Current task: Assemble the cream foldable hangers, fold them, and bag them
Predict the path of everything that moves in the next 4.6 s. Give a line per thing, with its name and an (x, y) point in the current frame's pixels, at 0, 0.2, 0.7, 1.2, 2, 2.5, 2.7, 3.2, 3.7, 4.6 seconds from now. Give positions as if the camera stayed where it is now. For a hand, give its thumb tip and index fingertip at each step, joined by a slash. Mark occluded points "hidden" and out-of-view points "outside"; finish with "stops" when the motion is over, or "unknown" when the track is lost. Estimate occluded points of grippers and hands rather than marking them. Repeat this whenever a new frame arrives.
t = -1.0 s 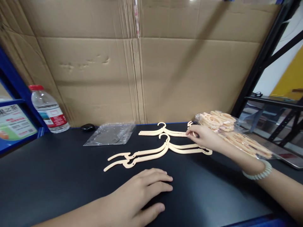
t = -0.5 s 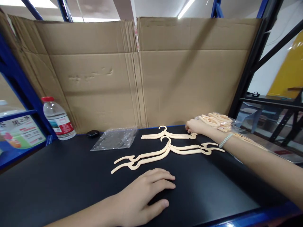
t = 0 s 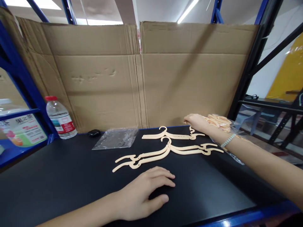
cream foldable hanger: (165, 133) (165, 133) (165, 133) (165, 129) (183, 135) (186, 139) (184, 142) (179, 133) (170, 145) (171, 147)
cream curved hanger end piece: (187, 122) (174, 126) (144, 152) (129, 144) (134, 137) (135, 139) (133, 140) (126, 149) (126, 176) (130, 161)
left hand: (167, 199)/(179, 188) (167, 183)/(173, 171) (155, 153)/(152, 160) (146, 146)/(142, 149) (147, 143)/(144, 145) (147, 147)/(143, 150) (148, 150)/(141, 150) (146, 148)/(140, 150) (169, 201)/(176, 200) (166, 195)/(169, 173)
right hand: (187, 123)/(185, 125) (179, 124)/(178, 124) (164, 148)/(164, 147) (176, 135)/(176, 136) (191, 139)/(186, 137) (193, 140)/(188, 141) (193, 142)/(187, 143) (193, 142)/(188, 139) (186, 153)/(183, 153) (188, 153)/(186, 154)

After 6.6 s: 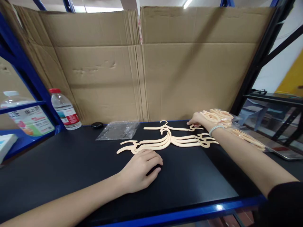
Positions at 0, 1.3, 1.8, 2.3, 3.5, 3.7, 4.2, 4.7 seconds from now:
cream foldable hanger: (166, 126) (166, 127) (173, 121) (177, 134) (170, 138) (170, 137) (175, 124) (170, 141)
cream curved hanger end piece: (192, 125) (147, 138) (121, 136) (128, 136) (125, 140) (122, 139) (131, 133) (127, 153)
left hand: (159, 168)/(165, 168) (155, 146)/(153, 149) (138, 139)/(136, 139) (140, 143)/(139, 145) (142, 150)/(136, 148) (141, 146)/(134, 147) (150, 167)/(153, 165) (152, 177)/(159, 165)
right hand: (187, 122)/(191, 123) (177, 129)/(176, 130) (185, 128)/(181, 126) (186, 136)/(183, 136) (189, 139)/(181, 140) (187, 141)/(180, 140) (187, 136)/(184, 136) (187, 148)/(184, 147)

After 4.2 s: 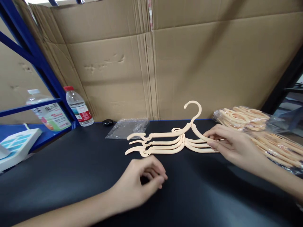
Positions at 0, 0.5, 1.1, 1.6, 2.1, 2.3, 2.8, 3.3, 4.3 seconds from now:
cream foldable hanger: (184, 144) (184, 144) (182, 136) (180, 126) stops
cream foldable hanger: (191, 125) (184, 145) (183, 139) (180, 129) stops
cream foldable hanger: (184, 141) (184, 141) (183, 133) (180, 124) stops
cream foldable hanger: (183, 137) (183, 137) (182, 130) (179, 122) (179, 121) (179, 121) (178, 123) stops
cream curved hanger end piece: (138, 149) (138, 149) (138, 144) (140, 133) (141, 131) stops
cream curved hanger end piece: (139, 136) (135, 157) (136, 152) (138, 139) (138, 137) (139, 136) stops
left hand: (162, 177)/(165, 174) (164, 189)/(172, 174) (165, 181)/(167, 148) (165, 155)/(165, 135) (162, 152)/(164, 132) (164, 151)/(164, 132) (161, 149)/(168, 144) (157, 148)/(162, 148) (157, 149)/(161, 148)
right hand: (208, 141)/(204, 140) (206, 154)/(201, 153) (194, 148)/(191, 134) (190, 133)/(185, 125) (193, 132)/(186, 127) (193, 132)/(186, 126) (200, 135)/(194, 131) (203, 140)/(198, 140) (205, 147)/(197, 141)

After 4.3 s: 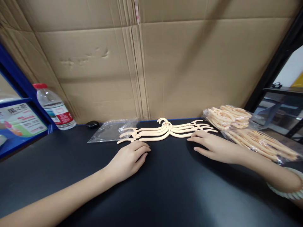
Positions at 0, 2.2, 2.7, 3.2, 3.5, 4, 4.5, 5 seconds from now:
cream foldable hanger: (169, 132) (169, 132) (169, 132) (169, 132) (169, 132) (173, 129) (190, 111) (169, 129)
cream curved hanger end piece: (127, 140) (127, 140) (127, 140) (127, 140) (127, 140) (131, 138) (140, 124) (143, 143)
right hand: (195, 147)/(187, 142) (196, 145)/(189, 144) (197, 145)/(189, 143) (199, 135)/(194, 135) (195, 136)/(190, 134) (199, 137)/(200, 138) (212, 128)/(219, 130) (197, 143)/(196, 143)

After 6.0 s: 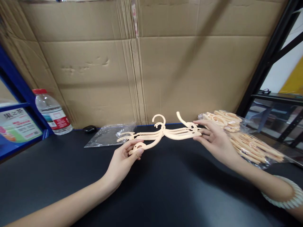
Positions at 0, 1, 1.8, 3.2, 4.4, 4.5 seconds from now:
cream foldable hanger: (163, 131) (167, 173) (166, 171) (162, 163) stops
cream curved hanger end piece: (139, 146) (157, 154) (159, 151) (157, 150) stops
left hand: (146, 148)/(145, 142) (159, 160)/(157, 157) (159, 163)/(158, 165) (154, 179)/(159, 159) (146, 160)/(152, 153) (147, 159)/(151, 153)
right hand: (194, 136)/(193, 125) (179, 172)/(170, 169) (180, 181)/(173, 172) (179, 173)/(166, 163) (189, 140)/(186, 138) (189, 140)/(187, 140)

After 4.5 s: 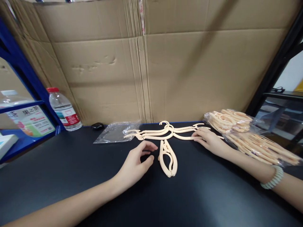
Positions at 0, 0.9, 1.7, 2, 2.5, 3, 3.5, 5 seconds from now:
cream foldable hanger: (173, 134) (183, 115) (167, 129) (168, 129) (168, 128) (177, 156) (175, 166) (183, 158)
cream curved hanger end piece: (134, 135) (135, 133) (142, 144) (142, 143) (144, 143) (149, 143) (165, 150) (171, 149)
left hand: (153, 155)/(157, 150) (145, 145)/(141, 133) (150, 146)/(150, 136) (150, 145)/(149, 137) (151, 146)/(150, 138) (156, 148)/(153, 142) (166, 158)/(168, 153) (176, 204)/(185, 167)
right hand: (195, 138)/(193, 139) (207, 127)/(203, 126) (198, 143)/(190, 138) (203, 136)/(200, 133) (204, 135)/(196, 126) (200, 135)/(197, 128) (189, 174)/(175, 169) (204, 183)/(185, 172)

